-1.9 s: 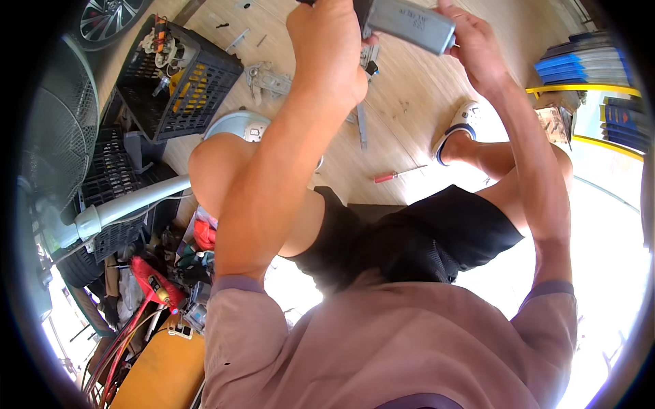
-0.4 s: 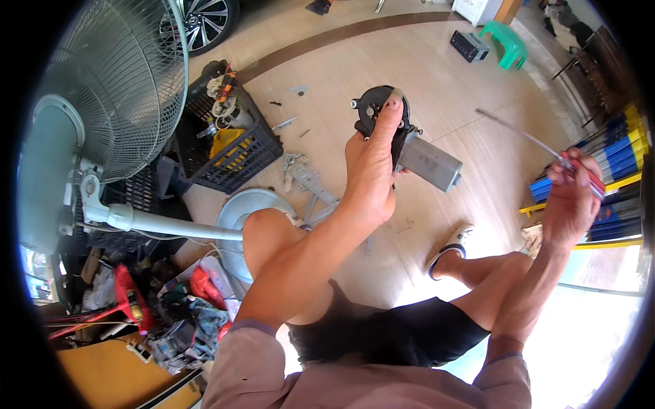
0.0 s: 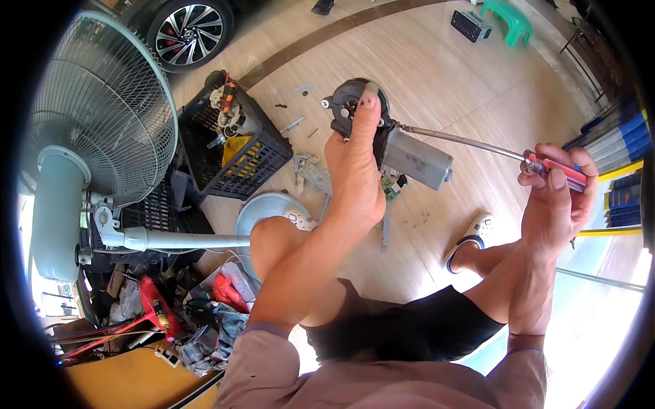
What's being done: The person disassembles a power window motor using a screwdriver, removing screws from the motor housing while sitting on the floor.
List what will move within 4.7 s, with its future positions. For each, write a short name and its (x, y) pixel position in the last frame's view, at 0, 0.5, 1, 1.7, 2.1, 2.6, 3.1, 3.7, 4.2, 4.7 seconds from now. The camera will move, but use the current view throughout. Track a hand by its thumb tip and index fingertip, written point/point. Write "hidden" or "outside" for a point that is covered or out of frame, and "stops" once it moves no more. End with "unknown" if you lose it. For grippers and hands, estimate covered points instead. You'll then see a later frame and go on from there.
power window motor: (391, 141) (379, 142) (378, 141) (383, 140) (380, 141) (380, 142) (373, 132) (367, 140) (371, 141) (381, 140)
red-handled screwdriver: (512, 155) (494, 181) (488, 179) (487, 173) (475, 174) (470, 180) (453, 171) (521, 237) (456, 256) (485, 216)
left hand: (366, 96)/(373, 113) (349, 96)/(360, 114) (350, 95)/(360, 108) (354, 94)/(367, 109) (354, 94)/(363, 113) (359, 97)/(363, 104) (351, 88)/(359, 96) (349, 101)/(352, 107) (355, 108)/(362, 113) (365, 104)/(373, 112)
right hand: (561, 175)/(576, 145) (557, 186)/(577, 159) (556, 186)/(576, 159) (555, 185)/(575, 160) (549, 181)/(570, 160) (559, 172)/(559, 147) (557, 178)/(555, 147) (523, 159)/(530, 141) (534, 159)/(536, 135) (532, 162)/(539, 136)

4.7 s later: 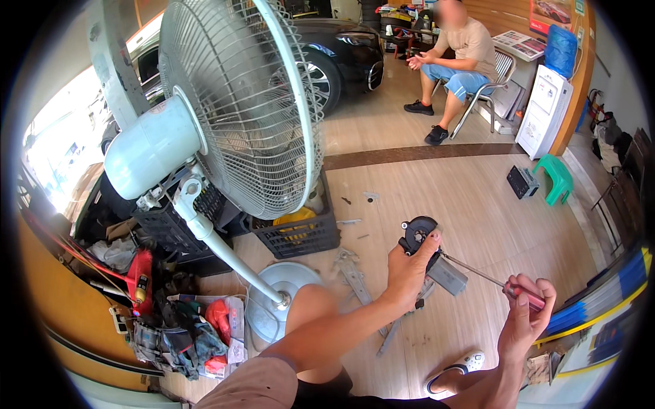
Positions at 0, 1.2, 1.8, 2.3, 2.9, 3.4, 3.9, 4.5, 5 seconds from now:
power window motor: (434, 261) (433, 257) (433, 255) (436, 258) (434, 254) (433, 248) stops
red-handled screwdriver: (499, 283) (497, 281) (495, 281) (497, 284) (494, 283) (488, 281) (485, 282) (481, 286) (470, 297)
left hand: (436, 233)/(435, 240) (437, 229)/(435, 231) (436, 226)/(436, 231) (440, 230)/(438, 233) (438, 226)/(435, 233) (438, 220)/(433, 222) (435, 223)/(433, 225) (438, 216)/(432, 219) (443, 223)/(437, 218)
right hand: (529, 294)/(539, 278) (527, 286)/(536, 276) (524, 293)/(533, 281) (532, 292)/(535, 278) (523, 291)/(525, 284) (517, 291)/(516, 287) (509, 293)/(507, 290) (503, 299)/(493, 305) (470, 317)/(482, 304)

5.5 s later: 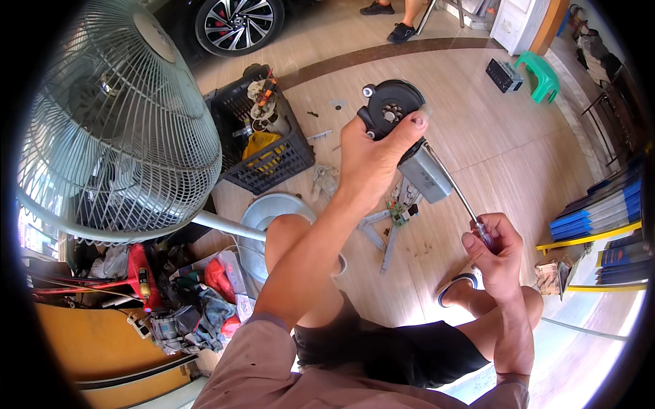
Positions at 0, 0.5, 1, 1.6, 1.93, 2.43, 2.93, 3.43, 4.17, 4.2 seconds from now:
power window motor: (409, 145) (415, 147) (421, 150) (417, 149) (418, 151) (418, 148) (416, 154) (420, 152) (428, 159) (428, 159)
right hand: (467, 234)/(475, 226) (501, 226)/(474, 234) (487, 227)/(496, 205) (476, 232)/(480, 219) (488, 228)/(467, 242) (473, 224)/(480, 205) (480, 225)/(464, 231) (472, 232)/(471, 225) (466, 225)/(468, 223) (468, 224)/(471, 222)

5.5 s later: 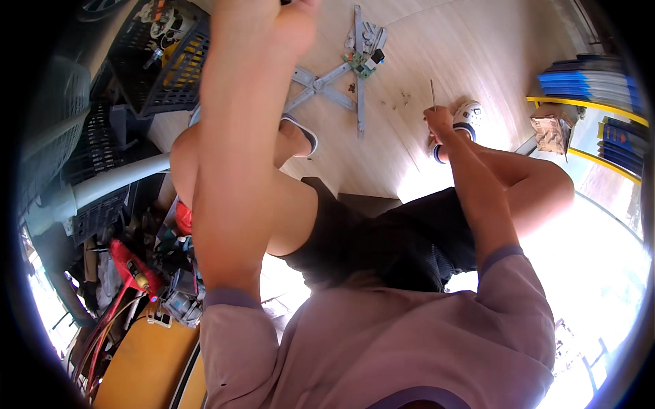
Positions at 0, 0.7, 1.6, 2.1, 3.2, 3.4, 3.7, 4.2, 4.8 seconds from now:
red-handled screwdriver: (434, 104) (414, 91) (389, 106) (424, 76) (484, 6) (482, 3) (489, 8) (492, 15) (470, 10)
right hand: (426, 110)/(424, 114) (406, 96)/(410, 95) (389, 113)/(394, 113) (422, 82)/(424, 84) outside outside outside/(429, 9) (430, 2)/(430, 2) (420, 5)/outside

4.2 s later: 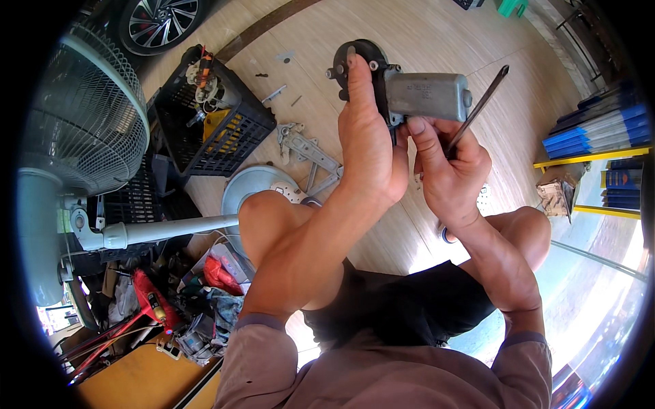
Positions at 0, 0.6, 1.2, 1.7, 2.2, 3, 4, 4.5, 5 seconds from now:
power window motor: (399, 89) (387, 91) (396, 93) (392, 94) (391, 90) (367, 87) (370, 75) (381, 83) (375, 83)
red-handled screwdriver: (466, 125) (446, 125) (436, 124) (432, 119) (441, 116) (437, 157) (551, 102) (552, 132) (528, 129)
left hand: (345, 61)/(391, 79) (342, 67)/(382, 87) (346, 68)/(387, 79) (349, 65)/(384, 84) (349, 65)/(385, 82) (329, 66)/(356, 78) (336, 62)/(358, 71) (347, 61)/(369, 71) (340, 60)/(365, 70)
right hand: (413, 125)/(414, 122) (405, 129)/(410, 120) (408, 128)/(412, 120) (404, 129)/(409, 126) (415, 132)/(418, 122) (440, 174)/(440, 143) (616, 135)/(619, 100) (625, 166)/(628, 126) (605, 147)/(607, 108)

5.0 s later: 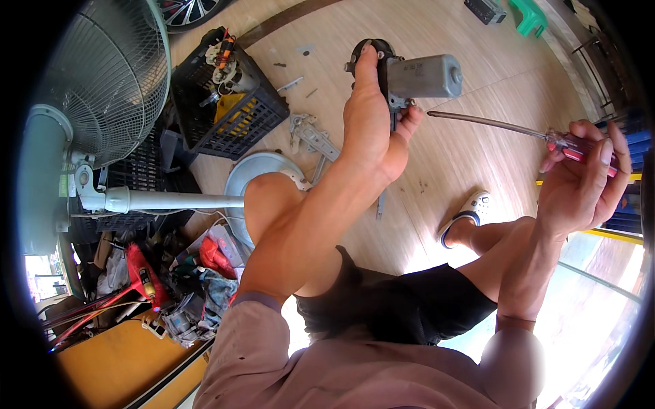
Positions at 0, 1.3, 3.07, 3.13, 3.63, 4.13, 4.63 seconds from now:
power window motor: (399, 77) (401, 77) (403, 84) (402, 84) (398, 86) (404, 88) (406, 88)
red-handled screwdriver: (537, 134) (527, 122) (512, 124) (511, 127) (503, 131) (507, 129) (508, 127)
left hand: (369, 51)/(390, 64) (369, 47)/(394, 66) (375, 57)/(392, 78) (373, 56)/(390, 78) (368, 58)/(386, 82) (375, 57)/(393, 85) (378, 59)/(394, 83)
right hand: (607, 156)/(610, 121) (600, 148)/(603, 112) (554, 140)/(582, 104) (545, 142)/(574, 107) (536, 145)/(563, 113) (547, 144)/(567, 110) (546, 136)/(567, 99)

